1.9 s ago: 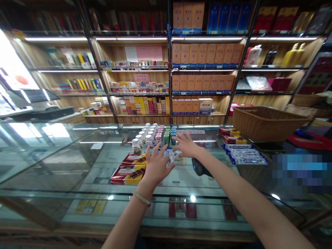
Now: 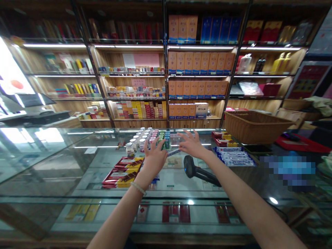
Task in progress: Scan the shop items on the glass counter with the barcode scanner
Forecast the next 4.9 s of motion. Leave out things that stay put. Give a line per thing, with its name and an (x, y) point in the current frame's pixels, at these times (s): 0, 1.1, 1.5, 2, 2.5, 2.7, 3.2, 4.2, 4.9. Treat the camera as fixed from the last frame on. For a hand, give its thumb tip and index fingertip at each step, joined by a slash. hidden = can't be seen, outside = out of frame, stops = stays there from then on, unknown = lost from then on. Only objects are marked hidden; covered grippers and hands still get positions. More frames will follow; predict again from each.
blue and white candy stick pack: (174, 152) (190, 143) (190, 145) (190, 144) stops
left hand: (166, 154)/(167, 157) (183, 142)/(182, 144) (182, 143)/(181, 146) (185, 147)/(184, 141) (183, 147)/(183, 143) (183, 147)/(183, 143) (184, 146)/(184, 143) (182, 146)/(182, 143) (180, 145)/(180, 142)
right hand: (180, 149)/(180, 149) (196, 143)/(196, 142) (195, 148)/(195, 142) (196, 146)/(197, 143) (195, 147)/(196, 142) (196, 147)/(197, 141) (198, 145)/(198, 143) (195, 148)/(196, 142) (196, 151)/(195, 140)

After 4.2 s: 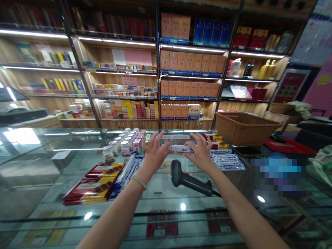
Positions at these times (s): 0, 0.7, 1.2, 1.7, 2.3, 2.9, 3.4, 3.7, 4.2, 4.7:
black handheld barcode scanner: (186, 180) (186, 180) (186, 180) (183, 177) (186, 173) (187, 171) (183, 168) (182, 170) stops
right hand: (184, 152)/(185, 146) (185, 156)/(184, 144) (181, 191)/(185, 172) (182, 182)/(185, 175) (188, 180)/(188, 171) (189, 177)/(188, 168) (185, 174)/(185, 166) (184, 176)/(184, 169) (183, 177)/(184, 171) (181, 183)/(181, 159)

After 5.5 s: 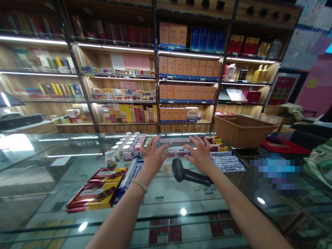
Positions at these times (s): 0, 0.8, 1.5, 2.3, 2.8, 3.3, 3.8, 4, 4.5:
blue and white candy stick pack: (177, 150) (181, 151) (181, 151) (187, 146) (214, 145) (234, 156) (236, 164) (236, 165) (236, 168)
left hand: (167, 154)/(167, 149) (172, 154)/(173, 151) (171, 153)/(170, 150) (174, 150)/(174, 145) (199, 149)/(200, 144) (219, 159)/(221, 155) (223, 166)/(224, 162) (223, 167)/(225, 164) (223, 169)/(224, 166)
right hand: (185, 155)/(185, 147) (187, 152)/(188, 151) (187, 153)/(188, 148) (194, 148)/(195, 143) (219, 148)/(220, 141) (240, 158)/(240, 153) (243, 165)/(243, 160) (243, 166)/(242, 161) (243, 168)/(242, 163)

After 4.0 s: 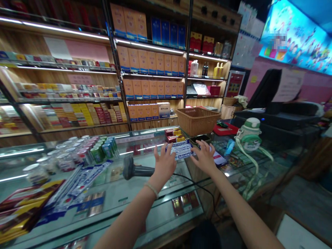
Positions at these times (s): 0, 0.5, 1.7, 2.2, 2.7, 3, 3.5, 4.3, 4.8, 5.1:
blue and white candy stick pack: (183, 156) (183, 158) (182, 164) stops
left hand: (173, 160)/(176, 156) (174, 162)/(176, 159) (175, 152)/(173, 141) (153, 152)/(151, 141) (121, 161)/(120, 151) (101, 165)/(101, 156) (73, 177)/(77, 167) (85, 196)/(78, 194) stops
right hand: (192, 155)/(192, 151) (193, 156)/(192, 153) (183, 155)/(182, 144) (163, 151)/(162, 140) (140, 156)/(139, 146) (132, 157)/(132, 147) (105, 170)/(107, 158) (100, 178)/(96, 166) (108, 176)/(102, 172) (109, 176)/(106, 172)

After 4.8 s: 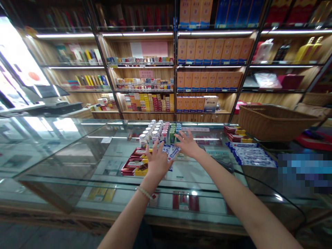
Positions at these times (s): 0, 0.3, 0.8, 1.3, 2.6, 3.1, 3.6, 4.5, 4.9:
blue and white candy stick pack: (173, 154) (174, 153) (175, 152) (178, 141) (200, 134) stops
left hand: (171, 159)/(167, 158) (171, 159)/(168, 158) (168, 156)/(167, 157) (168, 145)/(169, 142) (194, 137)/(193, 128) (194, 137)/(194, 136) (194, 139)/(193, 138) (196, 140)/(194, 132) (193, 139)/(193, 134)
right hand: (180, 151)/(176, 147) (180, 151)/(178, 148) (181, 152)/(181, 149) (185, 143)/(185, 139) (204, 137)/(207, 134) (203, 140)/(206, 137) (204, 140)/(206, 135) stops

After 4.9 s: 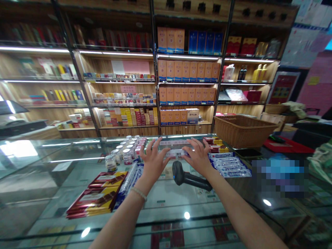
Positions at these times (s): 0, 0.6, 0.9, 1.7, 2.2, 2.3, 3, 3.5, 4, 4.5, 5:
right hand: (182, 155)/(184, 149) (182, 156)/(182, 150) (182, 176)/(185, 158) (185, 183)/(185, 175) (187, 185)/(187, 177) (188, 185)/(188, 178) (189, 182)/(188, 176) (185, 184)/(186, 176) (185, 186)/(185, 175) (184, 181)/(184, 161) (181, 157)/(178, 144)

